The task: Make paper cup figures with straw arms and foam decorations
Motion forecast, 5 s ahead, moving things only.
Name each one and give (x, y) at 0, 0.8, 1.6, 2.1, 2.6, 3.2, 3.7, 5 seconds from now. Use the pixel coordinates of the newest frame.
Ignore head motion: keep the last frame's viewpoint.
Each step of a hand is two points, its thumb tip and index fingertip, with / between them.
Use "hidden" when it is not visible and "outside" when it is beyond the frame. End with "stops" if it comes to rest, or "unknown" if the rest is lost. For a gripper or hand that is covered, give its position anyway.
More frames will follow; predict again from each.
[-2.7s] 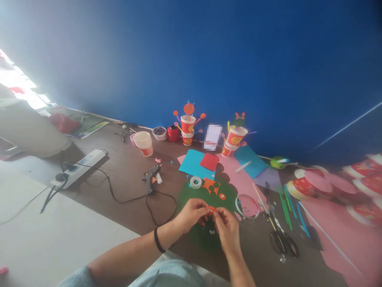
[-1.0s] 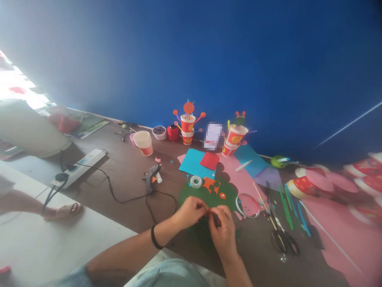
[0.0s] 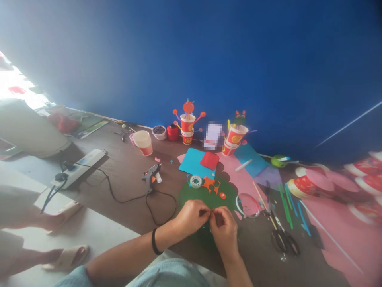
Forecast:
right hand: (214, 213)/(214, 216) (214, 212)/(215, 208) (213, 213)/(213, 217) (213, 213)/(213, 217) (215, 212)/(217, 209) (213, 213)/(213, 212) stops

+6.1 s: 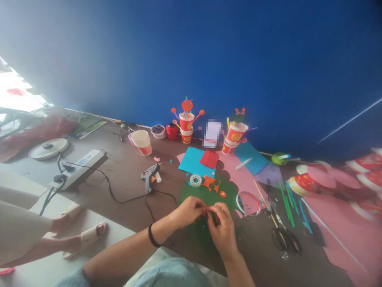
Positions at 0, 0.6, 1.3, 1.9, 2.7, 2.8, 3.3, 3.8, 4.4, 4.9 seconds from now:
right hand: (211, 213)/(208, 211) (209, 215)/(205, 215) (209, 215)/(205, 215) (211, 213)/(211, 215) (214, 213)/(213, 218) (214, 213)/(214, 218) (214, 213)/(214, 216) (215, 214)/(216, 218) stops

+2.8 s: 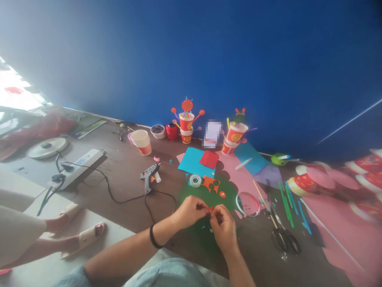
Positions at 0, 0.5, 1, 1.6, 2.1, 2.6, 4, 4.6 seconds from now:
small orange foam circle: (211, 210) (211, 211) (212, 211) (212, 212) (210, 208) hidden (220, 150) (223, 119)
right hand: (214, 213)/(213, 219) (214, 213)/(214, 217) (215, 214)/(215, 219) (215, 215)/(214, 218) (218, 214)/(217, 218) (219, 211)/(218, 206) (224, 149)/(224, 153) (225, 117)/(226, 121)

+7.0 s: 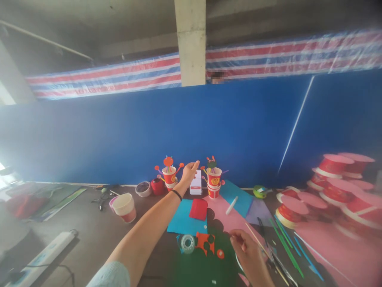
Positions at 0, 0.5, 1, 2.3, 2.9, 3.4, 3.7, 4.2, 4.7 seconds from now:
small orange foam circle: (220, 254) (220, 254) (220, 254) (223, 257) (214, 285) (213, 283) outside outside (211, 280)
left hand: (200, 162)/(199, 165) (206, 168)/(203, 167) (197, 161)/(198, 165) outside (215, 282)/outside (212, 280)/outside (214, 286)/outside (213, 280)/outside (207, 272)/(210, 286)
right hand: (231, 236)/(229, 235) (249, 276)/(245, 275) outside (226, 255)/(223, 254) (212, 284)/outside (215, 284)/outside outside outside (215, 281)/outside

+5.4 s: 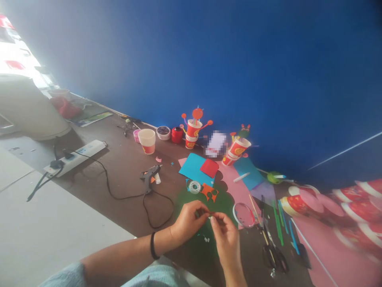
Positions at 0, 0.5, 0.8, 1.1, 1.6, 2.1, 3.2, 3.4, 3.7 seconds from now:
small orange foam circle: (211, 216) (213, 216) (214, 218) (212, 218) (212, 222) (212, 226) (213, 227) (212, 227) (210, 229)
left hand: (207, 214)/(208, 215) (210, 220)/(211, 212) (212, 218)/(212, 216) (208, 221)/(210, 221) (207, 220)/(210, 223) (209, 223)/(211, 228) (210, 225)/(211, 229) (210, 228)/(210, 230) (212, 229)/(210, 230)
right hand: (212, 217)/(212, 217) (215, 219)/(213, 221) (214, 220)/(212, 223) (215, 222)/(214, 220) (216, 228)/(213, 226) (217, 229)/(214, 228) (218, 228)/(215, 231) (216, 230)/(213, 233) (215, 231)/(213, 235)

